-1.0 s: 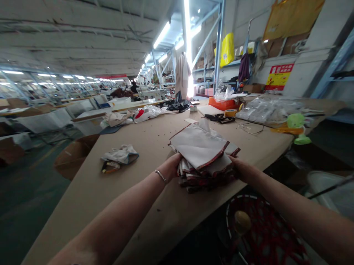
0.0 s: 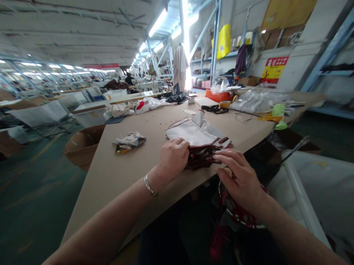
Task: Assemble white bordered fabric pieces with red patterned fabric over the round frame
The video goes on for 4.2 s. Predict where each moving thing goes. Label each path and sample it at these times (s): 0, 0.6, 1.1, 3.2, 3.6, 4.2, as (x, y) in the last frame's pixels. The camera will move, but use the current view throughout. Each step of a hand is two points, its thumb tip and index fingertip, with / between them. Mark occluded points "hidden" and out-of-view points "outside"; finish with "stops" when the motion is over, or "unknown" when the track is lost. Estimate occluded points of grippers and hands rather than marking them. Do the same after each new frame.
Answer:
white-lined red patterned fabric sleeve: (191, 134) (206, 181) (234, 236) (250, 142) (252, 188) hidden
left hand: (187, 149)/(189, 150) (197, 215)/(198, 214) (229, 227)/(224, 236) (213, 161)/(216, 159) (178, 155)/(181, 151) (178, 148)/(182, 148)
right hand: (217, 170)/(212, 160) (248, 218)/(232, 196) (242, 218)/(238, 224) (255, 151)/(251, 144) (256, 183)/(256, 182) (193, 153)/(188, 145)

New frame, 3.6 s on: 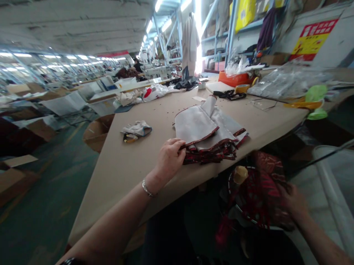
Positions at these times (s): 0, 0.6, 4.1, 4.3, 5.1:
left hand: (183, 149)/(187, 144) (182, 141)/(188, 140) (179, 132)/(183, 126) (182, 133)/(187, 128) (184, 155)/(191, 160)
right hand: (275, 183)/(275, 182) (200, 149)/(194, 138) unknown

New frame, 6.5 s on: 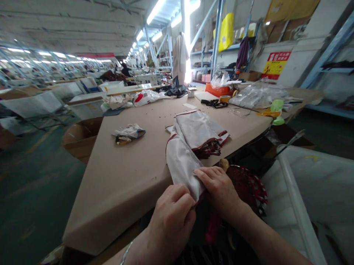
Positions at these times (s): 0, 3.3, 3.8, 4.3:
white-lined red patterned fabric sleeve: (184, 163) (222, 167) (249, 140) (248, 182)
left hand: (189, 202)/(192, 215) (220, 182)/(217, 174) (202, 163)/(204, 159) (196, 149)/(197, 150)
right hand: (202, 183)/(194, 172) (220, 177)/(219, 172) (268, 137)/(261, 133) (258, 176)/(256, 178)

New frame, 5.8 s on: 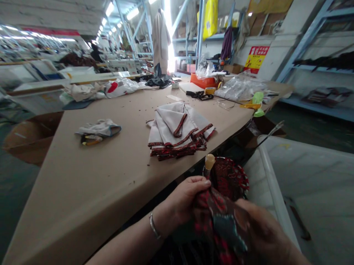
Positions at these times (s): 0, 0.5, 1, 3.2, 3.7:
white-lined red patterned fabric sleeve: (221, 221) (207, 169) (210, 177) (223, 179) hidden
white-lined red patterned fabric sleeve: (173, 119) (173, 119) (173, 119) (176, 123) (164, 116)
left hand: (211, 183)/(205, 188) (202, 164)/(202, 165) (204, 172)/(205, 169) (177, 113)/(181, 115) (159, 137)/(161, 139)
right hand: (229, 198)/(228, 210) (207, 157)/(205, 161) (206, 176)/(203, 178) (229, 163)/(226, 160) (171, 142)/(167, 129)

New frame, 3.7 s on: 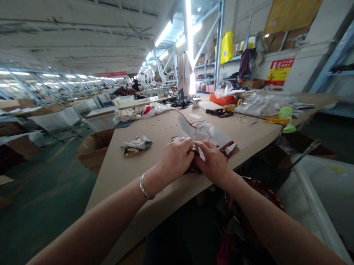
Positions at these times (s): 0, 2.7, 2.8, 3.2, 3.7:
white-lined red patterned fabric sleeve: (191, 134) (228, 186) (223, 190) (236, 166) (257, 204)
left hand: (187, 151)/(189, 153) (214, 183)/(214, 184) (210, 186)/(211, 187) (222, 171)/(226, 172) (192, 158)/(196, 156)

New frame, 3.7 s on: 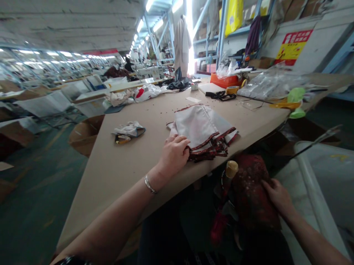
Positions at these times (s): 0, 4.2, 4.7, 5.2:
white-lined red patterned fabric sleeve: (195, 127) hidden (248, 201) hidden
left hand: (187, 148)/(192, 144) (167, 150)/(168, 143) (171, 146)/(174, 143) (169, 146)/(172, 149)

